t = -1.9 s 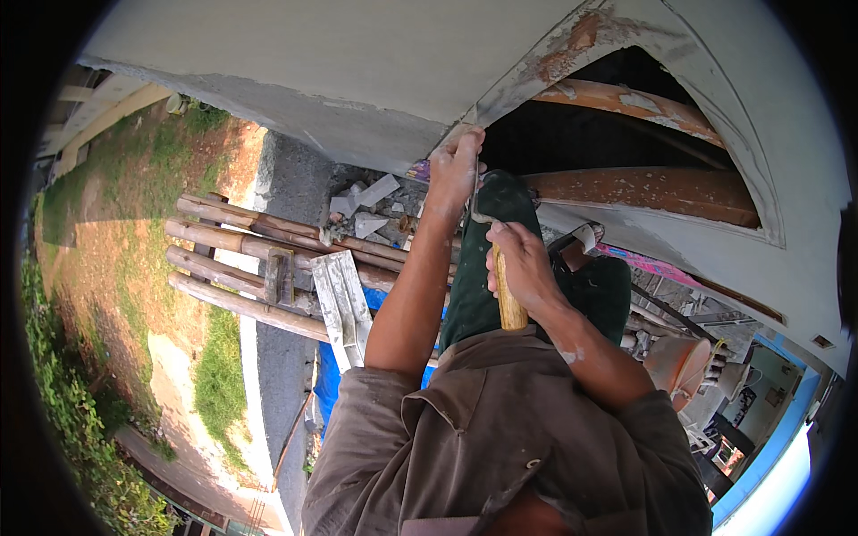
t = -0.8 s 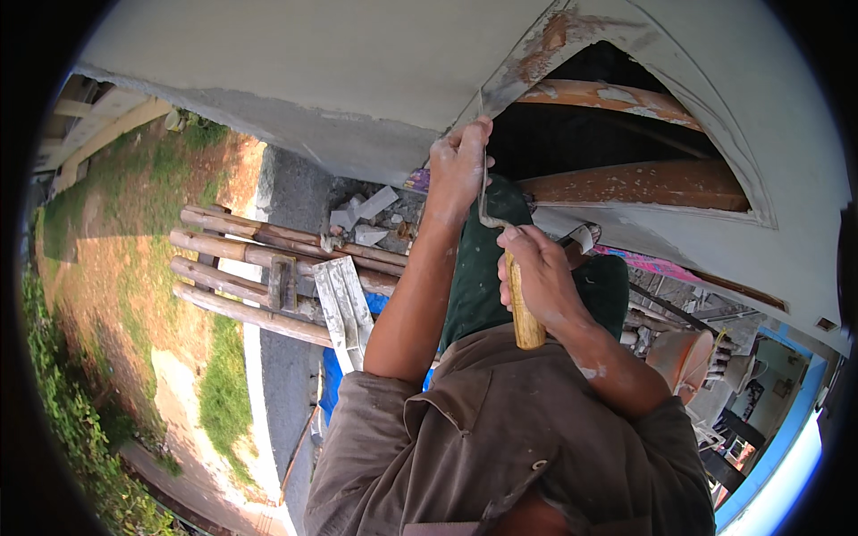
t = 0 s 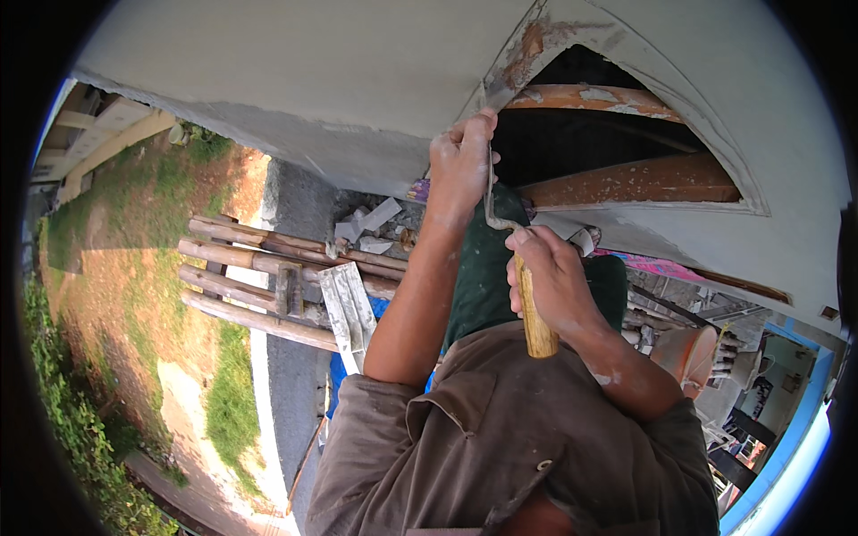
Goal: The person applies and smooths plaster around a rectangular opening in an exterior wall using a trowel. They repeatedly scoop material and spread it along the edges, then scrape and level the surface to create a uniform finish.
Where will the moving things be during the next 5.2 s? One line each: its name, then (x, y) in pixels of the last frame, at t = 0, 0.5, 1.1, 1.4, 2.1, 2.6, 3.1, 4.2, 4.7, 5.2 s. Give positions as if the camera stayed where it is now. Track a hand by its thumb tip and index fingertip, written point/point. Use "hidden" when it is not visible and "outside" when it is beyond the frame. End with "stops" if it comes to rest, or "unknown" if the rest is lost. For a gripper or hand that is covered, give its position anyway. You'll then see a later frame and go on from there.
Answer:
steel trowel with wooden handle: (493, 221) (502, 218) (516, 218) (525, 217) (548, 216) (479, 258) (504, 191) (507, 186) (499, 186) (500, 195)
small grey smoothing piece: hidden hidden hidden hidden hidden (362, 131) (511, 27) (515, 17) (508, 25) (507, 38)
left hand: (489, 111)/(488, 124) (498, 99)/(494, 115) (515, 82)/(508, 97) (529, 72)/(518, 92) (561, 44)/(545, 59) (379, 136)/(374, 129) (551, 68)/(523, 43) (569, 62)/(533, 37) (557, 62)/(526, 47) (558, 81)/(523, 63)
right hand: (519, 231)/(506, 248) (530, 230)/(515, 249) (546, 232)/(527, 248) (559, 233)/(537, 249) (587, 236)/(565, 258) (498, 271)/(500, 274) (517, 210)/(498, 211) (520, 208)/(498, 214) (514, 209)/(491, 216) (512, 218)/(492, 222)

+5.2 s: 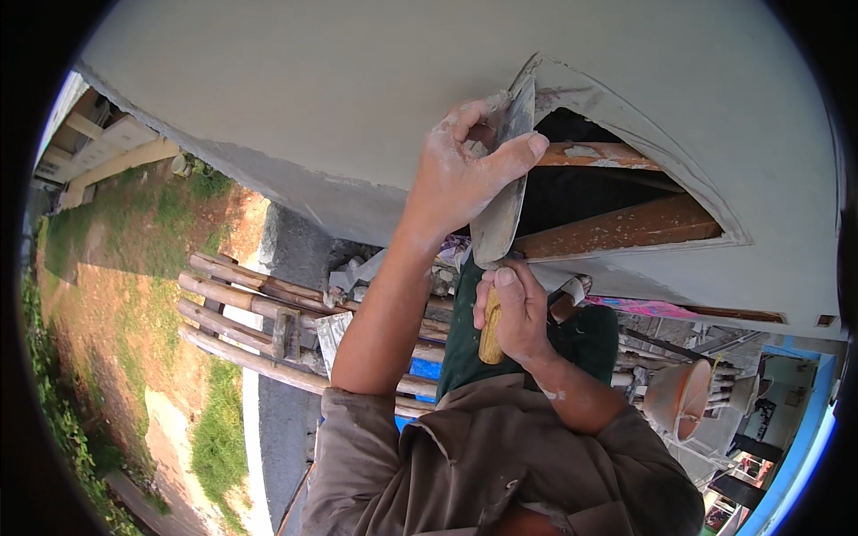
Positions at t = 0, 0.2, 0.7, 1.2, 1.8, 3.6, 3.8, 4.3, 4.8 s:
steel trowel with wooden handle: (491, 252) (491, 248) (478, 262) (485, 250) (482, 255) (691, 201) (689, 200) (694, 200) (691, 217)
small grey smoothing piece: (497, 103) (499, 92) (483, 127) (493, 102) (486, 114) (598, 103) (589, 99) (578, 90) (579, 108)
left hand: (542, 145)/(512, 126) (545, 134)/(514, 114) (523, 159)/(498, 145) (536, 144)/(506, 120) (526, 153)/(498, 133) (662, 135)/(622, 100) (655, 128)/(615, 96) (629, 101)/(607, 83) (625, 124)/(609, 99)
right hand: (501, 272)/(483, 276) (504, 265)/(485, 270) (494, 276)/(475, 284) (498, 267)/(477, 272) (494, 270)/(475, 278) (672, 253)/(690, 219) (672, 251)/(690, 215) (674, 259)/(694, 218) (666, 276)/(689, 237)

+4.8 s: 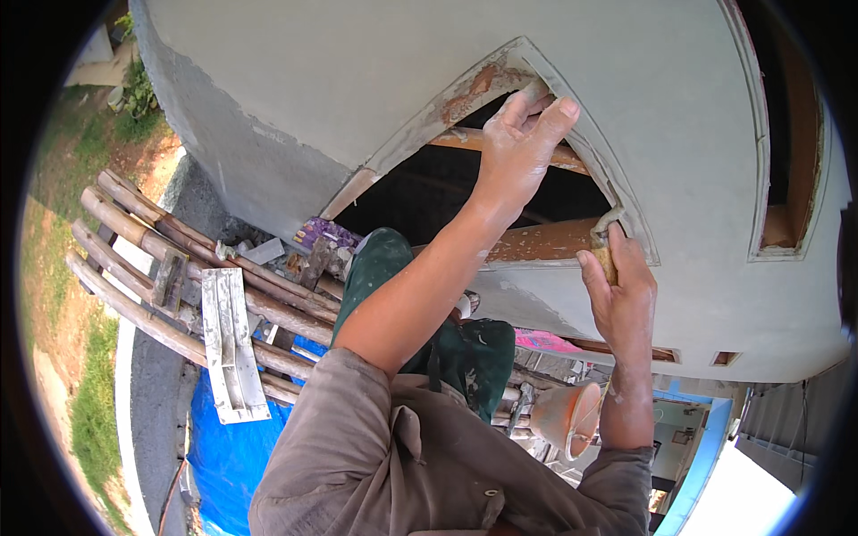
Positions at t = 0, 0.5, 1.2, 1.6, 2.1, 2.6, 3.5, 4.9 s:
steel trowel with wooden handle: (614, 205) (554, 223) (532, 410) (495, 403) (487, 395) (501, 395) stops
small plaster-stained paintbrush: hidden hidden (581, 436) (581, 436) (581, 436) (581, 436) (580, 433) (480, 291)
small grey smoothing piece: (536, 91) (466, 137) (410, 180) (470, 222) (471, 233) hidden hidden hidden
left hand: (575, 105)/(561, 96) (502, 131)/(504, 122) (413, 180)/(404, 178) (475, 222)/(467, 220) (479, 233)/(467, 229) (441, 212)/(426, 201) (366, 222)/(352, 223) (297, 225)/(284, 228)
right hand: (584, 257)/(609, 225) (530, 277)/(553, 246) (507, 413)/(514, 413) (472, 411)/(476, 412) (468, 408)/(478, 407) (513, 410)/(515, 412) (579, 429)/(585, 423) (472, 286)/(480, 283)

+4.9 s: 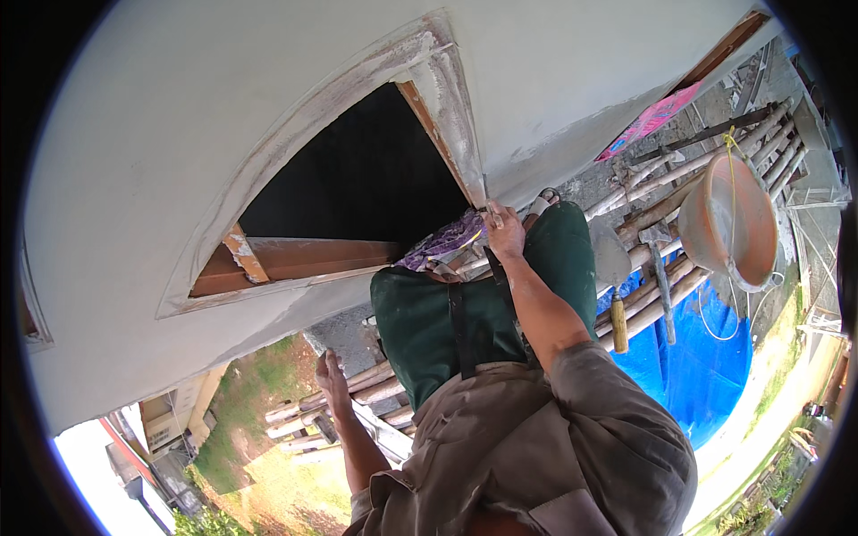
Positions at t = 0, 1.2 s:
small plaster-stained paintbrush: (491, 212) (342, 317)
left hand: (328, 353)/(334, 353) (370, 380)/(356, 379)
right hand: (485, 213)/(491, 197) (354, 316)/(335, 305)

